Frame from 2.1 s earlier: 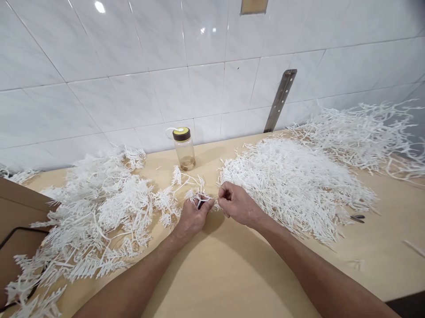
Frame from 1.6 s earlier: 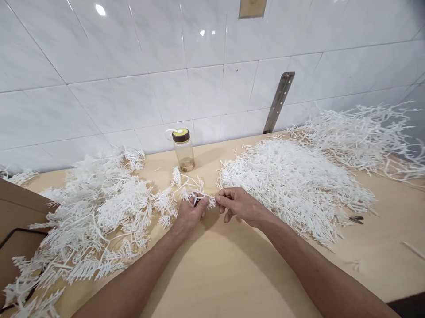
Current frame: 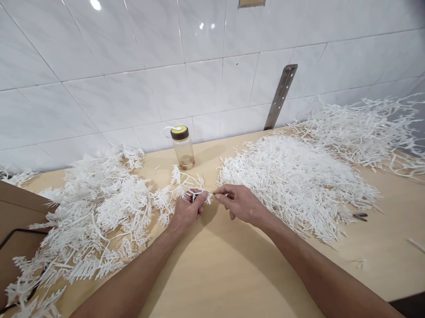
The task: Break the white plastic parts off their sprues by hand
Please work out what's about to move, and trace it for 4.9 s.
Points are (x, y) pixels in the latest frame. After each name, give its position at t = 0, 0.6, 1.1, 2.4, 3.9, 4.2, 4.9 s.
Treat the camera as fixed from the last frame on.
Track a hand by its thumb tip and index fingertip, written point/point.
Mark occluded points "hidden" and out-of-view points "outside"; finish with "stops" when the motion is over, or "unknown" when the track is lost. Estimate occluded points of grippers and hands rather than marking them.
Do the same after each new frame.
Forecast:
left hand: (209, 191)/(203, 198) (211, 193)/(206, 200) (211, 197)/(205, 208) (209, 191)/(210, 202) (212, 194)/(208, 203) (208, 196)/(207, 200) (207, 192)/(205, 204)
right hand: (218, 195)/(216, 199) (214, 198)/(214, 199) (216, 201)/(218, 202) (210, 198)/(211, 203) (212, 200)/(214, 203) (211, 202)/(212, 205) (233, 181)/(234, 182)

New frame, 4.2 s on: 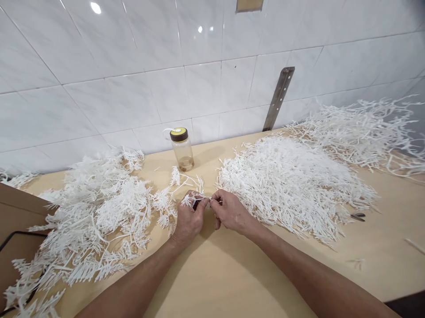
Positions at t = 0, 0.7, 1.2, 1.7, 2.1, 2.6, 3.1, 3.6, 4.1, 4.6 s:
right hand: (210, 203)/(212, 206) (232, 183)/(233, 183) (228, 183)/(225, 184) (210, 201)/(211, 206) (210, 200)/(215, 205) (212, 201)/(214, 206) (211, 206)/(216, 209) (212, 204)/(213, 207) (220, 192)/(222, 193) (210, 201)/(212, 207)

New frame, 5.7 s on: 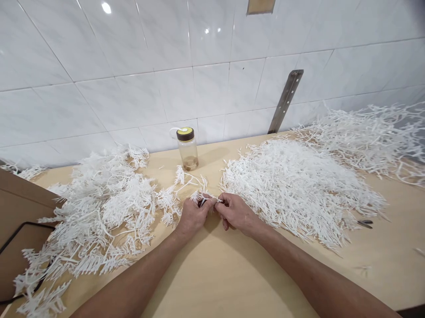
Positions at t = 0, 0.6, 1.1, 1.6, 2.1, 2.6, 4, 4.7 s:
white plastic sprue branch: (203, 198) (201, 195) (198, 195) (198, 194) (201, 194) (204, 198) (211, 198) (217, 204)
left hand: (216, 198)/(211, 210) (213, 195)/(210, 201) (211, 192)/(208, 200) (212, 192)/(208, 202) (213, 193)/(208, 205) (220, 198)/(213, 212) (218, 198)/(213, 211) (219, 202)/(220, 207)
right hand: (217, 206)/(217, 210) (216, 201)/(219, 203) (218, 200)/(219, 202) (209, 202)/(211, 210) (209, 201)/(215, 208) (215, 208)/(215, 207) (219, 196)/(219, 197) (221, 194)/(219, 191)

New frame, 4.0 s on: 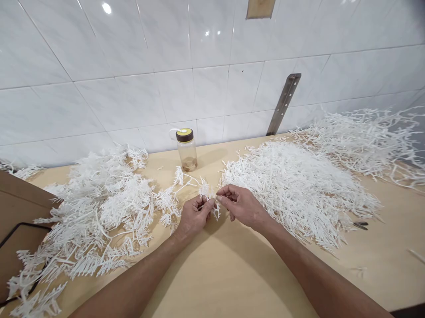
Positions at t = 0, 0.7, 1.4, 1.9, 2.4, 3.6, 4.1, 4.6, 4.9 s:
white plastic sprue branch: (210, 200) (216, 205) (209, 205) (213, 201) (217, 200) (212, 203) (210, 206) stops
left hand: (217, 199)/(212, 212) (218, 203)/(219, 208) (215, 198)/(213, 206) (208, 201)/(217, 194) (208, 200)/(220, 196) (216, 202)/(215, 204) (218, 202)/(214, 206) stops
right hand: (218, 197)/(218, 198) (219, 196)/(218, 192) (220, 193)/(221, 188) (217, 194)/(221, 205) (221, 187)/(220, 202) (218, 198)/(218, 203) (218, 199)/(217, 203) stops

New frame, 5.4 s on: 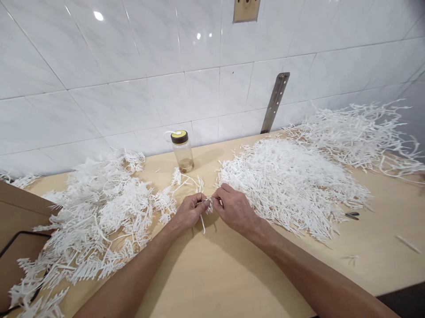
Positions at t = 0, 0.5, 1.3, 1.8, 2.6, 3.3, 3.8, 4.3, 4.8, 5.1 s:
left hand: (215, 202)/(208, 210) (214, 200)/(209, 207) (215, 201)/(209, 210) (217, 204)/(211, 212) (210, 196)/(209, 204) (207, 199)/(206, 206) (209, 202)/(204, 211) (209, 200)/(204, 209) (211, 195)/(205, 206) (209, 193)/(205, 203)
right hand: (219, 195)/(217, 200) (219, 191)/(217, 196) (217, 199)/(218, 205) (230, 185)/(228, 191) (212, 200)/(213, 204) (211, 202)/(211, 205) (214, 205)/(212, 208) (211, 203)/(211, 207) (244, 169)/(247, 171) (219, 188)/(217, 191)

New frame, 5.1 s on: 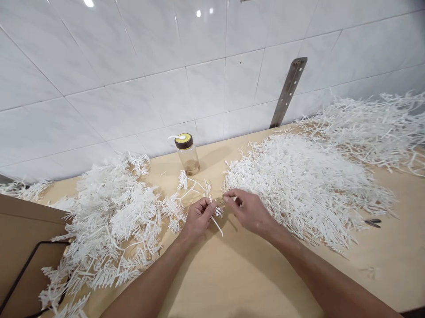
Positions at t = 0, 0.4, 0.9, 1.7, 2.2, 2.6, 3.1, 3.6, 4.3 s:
right hand: (228, 196)/(226, 198) (219, 207)/(220, 212) (218, 208)/(221, 214) (220, 211)/(222, 212) (233, 191)/(232, 190) (214, 207)/(218, 214) (217, 213)/(221, 217) (247, 184)/(249, 185) (214, 210)/(216, 215)

